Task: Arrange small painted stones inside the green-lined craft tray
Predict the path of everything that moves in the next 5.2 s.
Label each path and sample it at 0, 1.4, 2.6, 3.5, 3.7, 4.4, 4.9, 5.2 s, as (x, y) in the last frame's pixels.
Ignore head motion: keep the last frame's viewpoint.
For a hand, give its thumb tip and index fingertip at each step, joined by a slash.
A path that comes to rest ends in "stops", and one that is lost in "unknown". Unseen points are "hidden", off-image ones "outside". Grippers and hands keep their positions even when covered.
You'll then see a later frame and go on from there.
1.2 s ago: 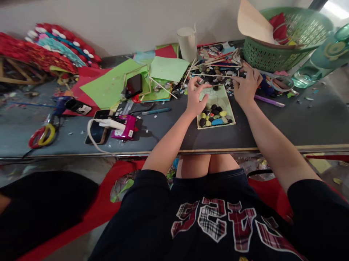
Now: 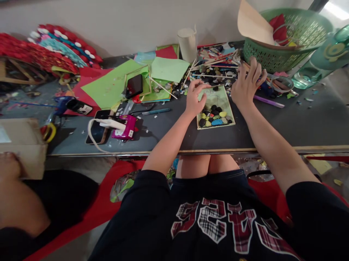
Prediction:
left hand: (208, 93)/(209, 88) (207, 108)/(210, 105) (205, 101)/(204, 102) (209, 108)/(211, 105) (206, 108)/(207, 103) (200, 83)/(202, 84) (200, 83)/(199, 81) (204, 81)/(199, 74)
right hand: (238, 79)/(233, 74) (221, 85)/(220, 83) (220, 86)/(219, 85) (219, 87)/(219, 86) (219, 87)/(220, 86) (220, 87)/(221, 87) (219, 87)/(220, 87) (218, 88)/(218, 88)

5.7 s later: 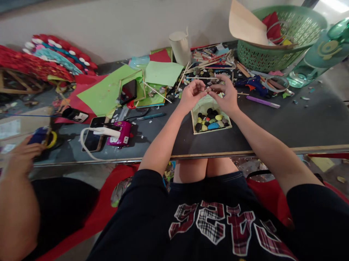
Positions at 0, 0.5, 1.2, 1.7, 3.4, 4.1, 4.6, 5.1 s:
small dark pebble: hidden hidden hidden hidden hidden hidden (218, 82) (206, 95)
left hand: (211, 91)/(207, 84) (220, 82)/(219, 76) (225, 80)/(224, 80) (219, 82)/(222, 78) (226, 81)/(231, 78) unknown
right hand: (207, 94)/(212, 77) (240, 74)/(254, 60) (234, 75)/(249, 65) (233, 77)/(247, 66) (238, 74)/(248, 62) (238, 74)/(250, 64) (217, 86)/(230, 68) (205, 98)/(209, 84)

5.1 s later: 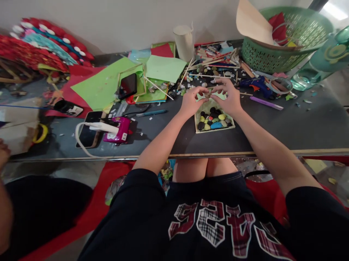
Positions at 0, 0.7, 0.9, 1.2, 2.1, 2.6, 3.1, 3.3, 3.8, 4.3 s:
grey-brown stone: hidden hidden hidden hidden hidden hidden hidden hidden (199, 62) (206, 113)
small dark pebble: (209, 94) (208, 109) (208, 110) (209, 110) (209, 109) (204, 95) hidden hidden hidden hidden
left hand: (209, 97)/(208, 93) (207, 110)/(211, 109) (208, 112)/(211, 111) (209, 109)/(208, 111) (209, 110)/(207, 111) (203, 98)/(203, 96) unknown
right hand: (208, 97)/(213, 82) (214, 94)/(217, 85) (213, 93)/(216, 84) (214, 93)/(217, 84) (214, 93)/(217, 83) (216, 91)/(218, 82) (217, 89)/(220, 80) stops

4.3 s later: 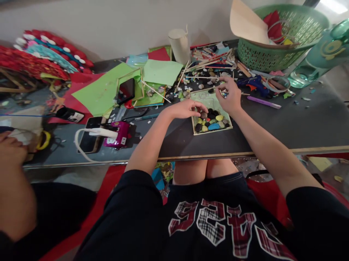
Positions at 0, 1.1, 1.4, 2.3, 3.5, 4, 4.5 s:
left hand: (200, 115)/(206, 114) (203, 110)/(210, 105) (205, 112)/(205, 111) (197, 87)/(198, 83) (206, 100)/(205, 101) (206, 114)/(207, 111) (205, 110)/(207, 109)
right hand: (214, 90)/(216, 82) (214, 90)/(216, 83) (214, 90)/(216, 85) (235, 78)/(239, 69) (236, 78)/(242, 69) (230, 80)/(233, 69) (232, 80)/(233, 70)

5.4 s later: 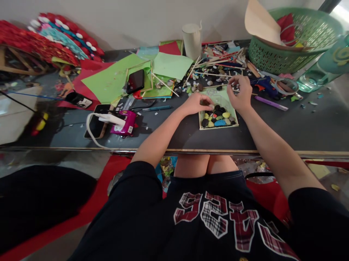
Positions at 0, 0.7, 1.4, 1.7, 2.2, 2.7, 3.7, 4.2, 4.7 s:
pale yellow stone: (212, 107) (213, 93) (211, 91) (210, 90) (211, 93) stops
left hand: (213, 109)/(212, 107) (210, 96)/(210, 96) (213, 94)/(212, 88) (212, 93)/(211, 87) (213, 96)/(211, 90) stops
right hand: (224, 86)/(227, 84) (212, 95)/(213, 84) (214, 92)/(216, 84) (218, 87)/(218, 89) (214, 92)/(214, 94) (213, 93)/(214, 95) (213, 93)/(218, 85) (211, 99)/(213, 90) (211, 98)/(213, 86)

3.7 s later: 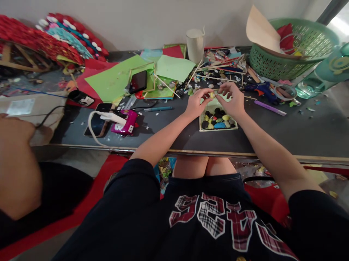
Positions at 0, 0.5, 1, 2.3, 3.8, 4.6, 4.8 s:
left hand: (213, 99)/(213, 92) (214, 99)/(214, 93) (214, 100)/(214, 93) (214, 100)/(213, 93) (217, 104)/(214, 101) (214, 109)/(209, 111) (214, 110)/(209, 111)
right hand: (214, 96)/(219, 88) (212, 101)/(214, 93) (212, 101)/(214, 89) (215, 99)/(214, 90) (269, 73)/(282, 55) (261, 78)/(279, 63) (259, 80)/(277, 64)

